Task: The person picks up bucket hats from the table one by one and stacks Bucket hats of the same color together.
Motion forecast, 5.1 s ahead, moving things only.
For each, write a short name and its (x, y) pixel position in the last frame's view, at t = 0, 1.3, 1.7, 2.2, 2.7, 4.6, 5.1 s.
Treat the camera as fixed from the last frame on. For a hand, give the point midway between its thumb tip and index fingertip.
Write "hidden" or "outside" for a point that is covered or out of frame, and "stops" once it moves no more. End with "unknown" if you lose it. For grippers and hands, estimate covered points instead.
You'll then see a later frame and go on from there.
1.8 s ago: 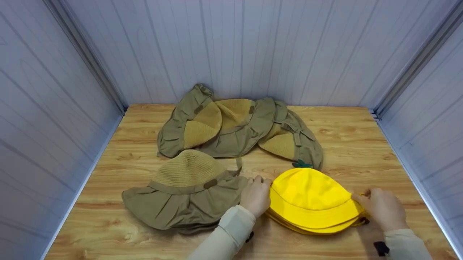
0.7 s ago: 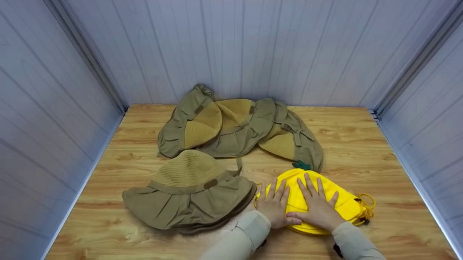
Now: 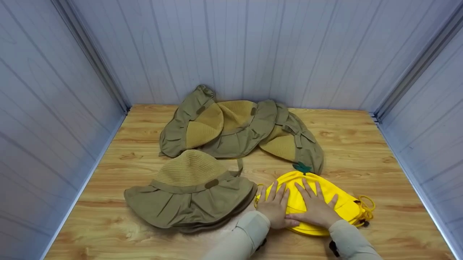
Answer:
khaki bucket hat with knit crown: (192, 123) (192, 123) (192, 123) (193, 122) (192, 122) (210, 134) (214, 135)

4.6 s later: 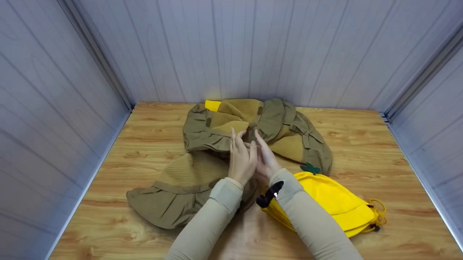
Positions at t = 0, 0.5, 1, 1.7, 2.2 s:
khaki bucket hat with knit crown: (217, 134) (222, 135) (231, 138) (239, 132) hidden
left hand: (246, 135) (262, 146) (267, 149) (243, 143) unknown

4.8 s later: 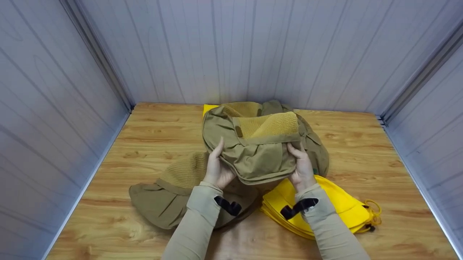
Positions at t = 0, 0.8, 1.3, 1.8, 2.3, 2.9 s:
left hand: (231, 137) (243, 152) (245, 154) (244, 152) (220, 145) (208, 137)
right hand: (286, 134) (294, 142) (281, 145) (277, 148) (283, 145) (283, 147)

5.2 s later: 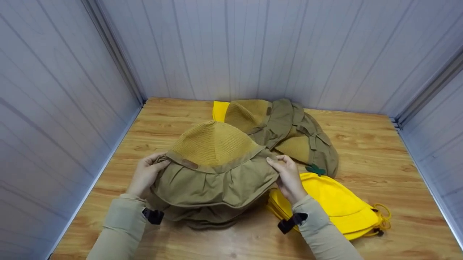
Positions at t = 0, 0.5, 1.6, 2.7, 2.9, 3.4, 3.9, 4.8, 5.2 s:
khaki bucket hat with knit crown: (215, 166) (208, 177) (205, 180) (205, 183) (205, 183) (209, 186) stops
left hand: (169, 155) (164, 163) (163, 169) (165, 175) (166, 174) (165, 162) (209, 155) (214, 166) unknown
right hand: (269, 157) (259, 167) (255, 173) (252, 177) (252, 177) (253, 167) (217, 170) (215, 182) (215, 183)

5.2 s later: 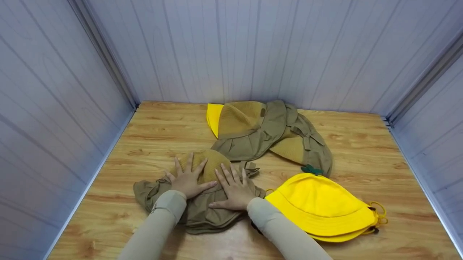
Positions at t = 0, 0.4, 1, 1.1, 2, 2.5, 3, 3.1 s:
khaki bucket hat with knit crown: (252, 130) (252, 130) (252, 130) (252, 130) (256, 134) (259, 136) (266, 131) hidden
right hand: (210, 186) (211, 185) (252, 136) (264, 134) (259, 140) (258, 145) (271, 136) unknown

